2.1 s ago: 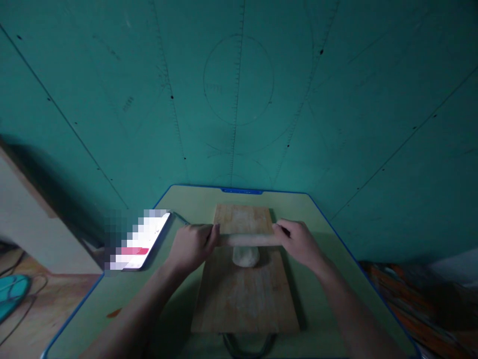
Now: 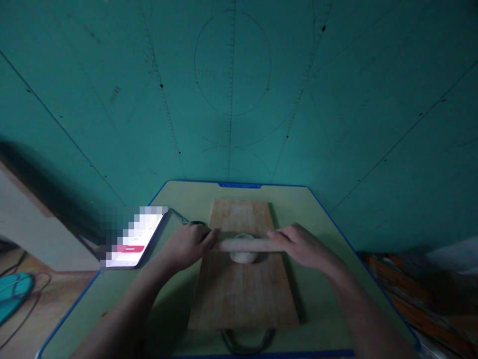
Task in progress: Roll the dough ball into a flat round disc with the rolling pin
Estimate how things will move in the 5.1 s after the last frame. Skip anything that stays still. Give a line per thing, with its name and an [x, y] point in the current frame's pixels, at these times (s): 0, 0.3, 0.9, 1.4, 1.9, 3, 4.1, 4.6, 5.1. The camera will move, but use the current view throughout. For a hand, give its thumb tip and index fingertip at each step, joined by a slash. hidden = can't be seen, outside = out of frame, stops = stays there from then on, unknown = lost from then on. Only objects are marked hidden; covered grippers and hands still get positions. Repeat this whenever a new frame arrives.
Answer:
wooden rolling pin: [245, 245] [244, 247] [245, 247] [246, 237] [246, 257] [246, 234] [242, 243] [244, 244] [243, 230]
left hand: [218, 230]/[207, 253] [215, 232]/[206, 251] [216, 237]/[209, 248] [210, 224]/[202, 245] [225, 259]/[213, 261] [214, 225]/[203, 242] [227, 238]/[220, 245] [235, 243]/[232, 226] [232, 221]/[233, 216]
right hand: [266, 232]/[280, 253] [265, 232]/[275, 250] [263, 237]/[278, 255] [277, 222]/[273, 233] [274, 263]/[283, 265] [283, 220]/[281, 232] [257, 233]/[262, 243] [257, 236]/[259, 245] [251, 215]/[255, 224]

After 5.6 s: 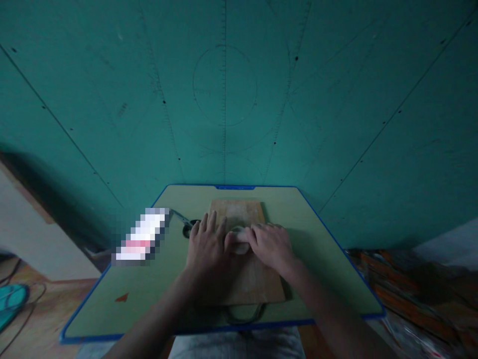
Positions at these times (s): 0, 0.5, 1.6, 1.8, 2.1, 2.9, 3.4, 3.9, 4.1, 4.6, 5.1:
wooden rolling pin: [240, 236] [239, 235] [238, 224] [238, 225] [239, 229] [239, 237] [239, 243] [239, 251] [239, 251] [238, 239] [238, 229]
left hand: [230, 236]/[226, 222] [235, 234]/[226, 233] [227, 213]/[222, 217] unknown
right hand: [247, 229]/[251, 236] [247, 224]/[253, 227] [248, 206]/[253, 215] [247, 207]/[252, 217] [249, 220]/[251, 226] [256, 228]/[258, 231] [258, 235]/[259, 240] [259, 239]/[265, 251] [258, 241]/[262, 249] [254, 221]/[256, 228] [252, 207]/[256, 216]

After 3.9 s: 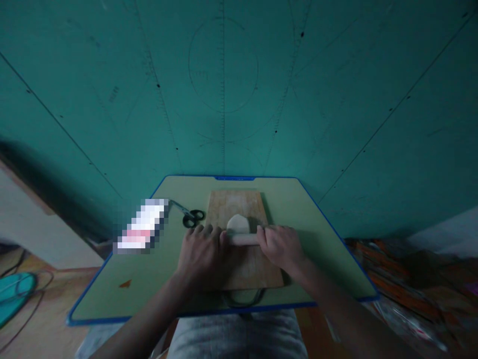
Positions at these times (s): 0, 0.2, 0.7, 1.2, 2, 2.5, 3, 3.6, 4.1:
wooden rolling pin: [239, 239] [239, 240] [239, 228] [238, 218] [238, 217] [238, 227] [240, 236] [239, 222] [238, 217]
left hand: [232, 243]/[220, 245] [230, 242]/[220, 245] [219, 222]/[218, 224] [226, 202]/[220, 210] [227, 198]/[220, 205] [229, 225]/[222, 219] [235, 249]/[228, 229] [231, 214]/[221, 219] [232, 199]/[220, 209]
right hand: [259, 228]/[265, 240] [259, 230]/[262, 238] [255, 210]/[257, 218] [252, 197]/[256, 206] [251, 205]/[254, 212] [249, 226]/[254, 223] [248, 244]/[255, 227] [246, 213]/[254, 215] [247, 202]/[252, 210]

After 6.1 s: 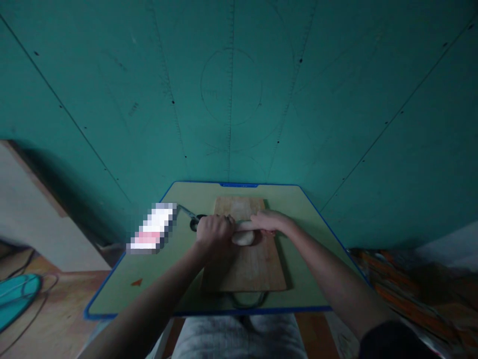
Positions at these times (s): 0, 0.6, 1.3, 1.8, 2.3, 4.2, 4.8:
wooden rolling pin: [240, 226] [240, 231] [239, 239] [242, 249] [234, 211] [238, 222] [237, 225]
left hand: [227, 224]/[226, 224] [229, 229]/[226, 230] [236, 239]/[227, 240] [236, 254]/[229, 253] [218, 218]/[215, 222] [221, 217]/[220, 220] [225, 220]/[219, 226]
right hand: [252, 224]/[257, 226] [256, 230]/[256, 230] [259, 236]/[259, 238] [261, 235]/[265, 246] [281, 206]/[275, 200] [256, 216]/[256, 220] [254, 218]/[260, 228]

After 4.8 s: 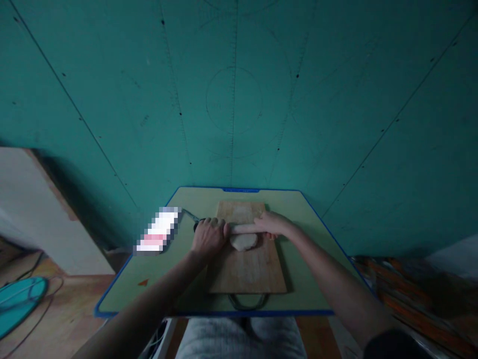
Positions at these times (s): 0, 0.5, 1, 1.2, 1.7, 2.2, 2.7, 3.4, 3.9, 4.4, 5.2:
wooden rolling pin: [239, 229] [242, 232] [239, 236] [242, 238] [238, 244] [242, 250] [241, 251] [240, 239] [241, 233] [242, 229] [242, 225]
left hand: [228, 224]/[222, 230] [229, 228]/[226, 224] [223, 234]/[221, 235] [224, 237]/[220, 238] [222, 243]/[220, 244] [221, 244]/[220, 245] [228, 246]/[221, 252] [225, 232]/[220, 237] [227, 215]/[224, 220] [234, 215]/[226, 217] [230, 212]/[225, 216]
right hand: [255, 222]/[261, 232] [263, 225]/[265, 232] [263, 232]/[262, 233] [265, 232]/[267, 238] [263, 236]/[263, 239] [266, 237]/[266, 244] [266, 237]/[265, 242] [260, 225]/[261, 230] [258, 217]/[259, 225] [255, 213]/[258, 222] [254, 212]/[256, 220]

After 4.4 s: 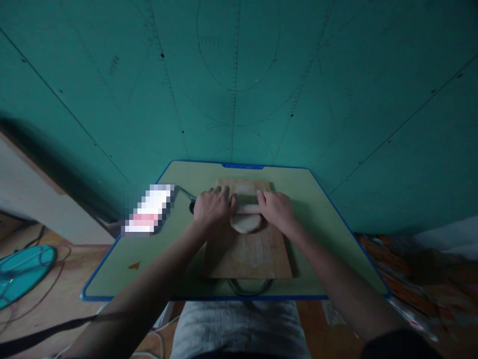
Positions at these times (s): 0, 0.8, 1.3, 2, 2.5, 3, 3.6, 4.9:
wooden rolling pin: [243, 209] [243, 205] [244, 209] [245, 222] [243, 219] [242, 221] [242, 228] [243, 214]
left hand: [234, 194]/[226, 196] [230, 191]/[224, 195] [234, 203]/[228, 205] [235, 214]/[229, 217] [230, 211]/[228, 212] [224, 219]/[223, 222] [231, 224]/[224, 227] [228, 197]/[223, 204]
right hand: [258, 193]/[261, 202] [257, 191]/[259, 199] [258, 201]/[258, 201] [264, 232]/[258, 213] [257, 197]/[258, 205] unknown

